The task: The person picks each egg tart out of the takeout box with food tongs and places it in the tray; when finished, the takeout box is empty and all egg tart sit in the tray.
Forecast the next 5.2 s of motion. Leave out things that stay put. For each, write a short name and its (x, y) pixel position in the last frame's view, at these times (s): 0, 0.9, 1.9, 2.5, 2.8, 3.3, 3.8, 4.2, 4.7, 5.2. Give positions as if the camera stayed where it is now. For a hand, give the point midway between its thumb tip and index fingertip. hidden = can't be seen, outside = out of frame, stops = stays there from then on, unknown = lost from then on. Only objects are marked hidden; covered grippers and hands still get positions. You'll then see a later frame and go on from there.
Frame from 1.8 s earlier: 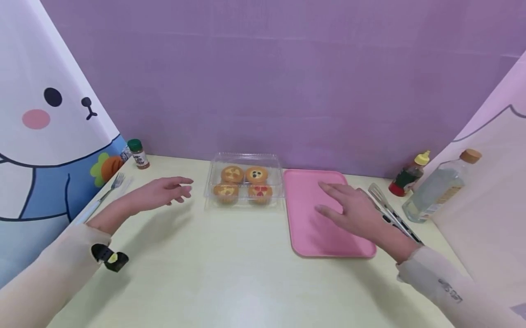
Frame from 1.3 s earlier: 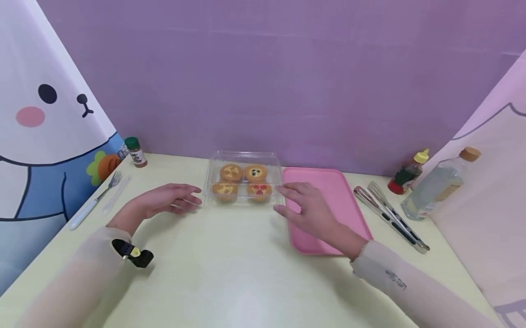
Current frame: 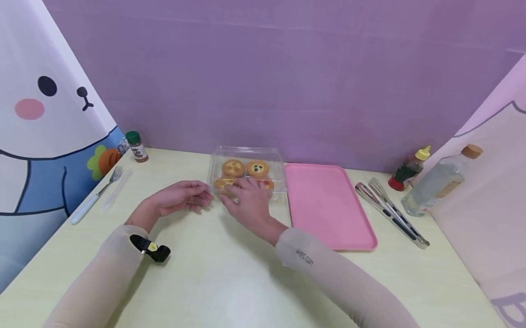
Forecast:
right hand: (219, 194) (208, 194) (206, 192) (207, 193) (208, 193) (209, 193) (209, 193) (210, 193) (209, 179) (210, 171)

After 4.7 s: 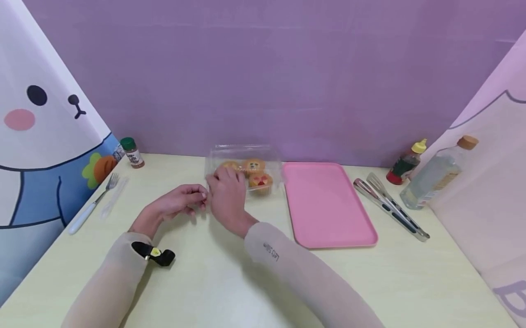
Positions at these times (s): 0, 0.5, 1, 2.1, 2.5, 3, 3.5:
clear plastic takeout box: (244, 169) (244, 168) (245, 168) (247, 163) (251, 163) stops
right hand: (206, 182) (207, 174) (209, 170) (213, 144) (212, 137) (207, 135) (212, 121)

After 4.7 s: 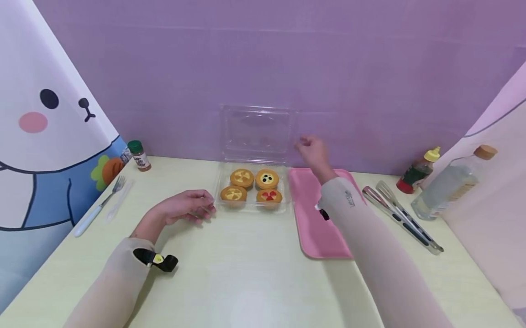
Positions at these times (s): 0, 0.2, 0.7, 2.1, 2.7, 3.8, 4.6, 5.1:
metal food tongs: (401, 215) (401, 215) (401, 215) (401, 215) (401, 215) (396, 207) (393, 197) (362, 184)
right hand: (295, 141) (290, 148) (290, 150) (312, 171) (377, 192) (401, 217) (399, 209) (367, 196)

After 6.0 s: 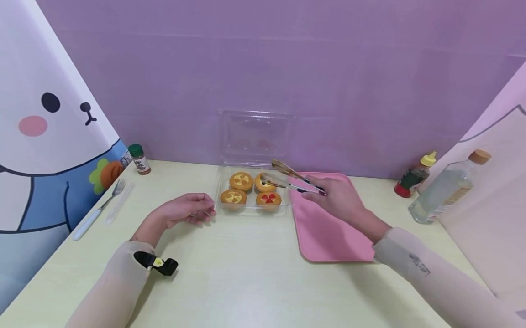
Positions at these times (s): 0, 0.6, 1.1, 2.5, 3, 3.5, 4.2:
metal food tongs: (296, 180) (267, 176) (265, 177) (262, 176) stops
right hand: (301, 186) (274, 179) (271, 179) (267, 179) (268, 178) (265, 180) (265, 182)

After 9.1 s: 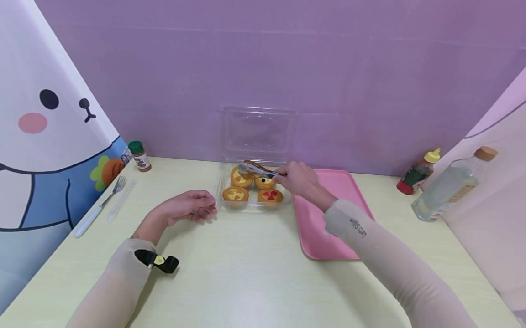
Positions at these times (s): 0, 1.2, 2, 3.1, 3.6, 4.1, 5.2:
metal food tongs: (265, 170) (276, 158) (324, 159) (328, 179) (328, 179) (332, 178) (331, 172)
egg tart with yellow fruit pieces: (242, 177) (252, 162) (299, 157) (306, 179) stops
right hand: (271, 179) (286, 165) (338, 168) (340, 189) (340, 189) (342, 188) (341, 180)

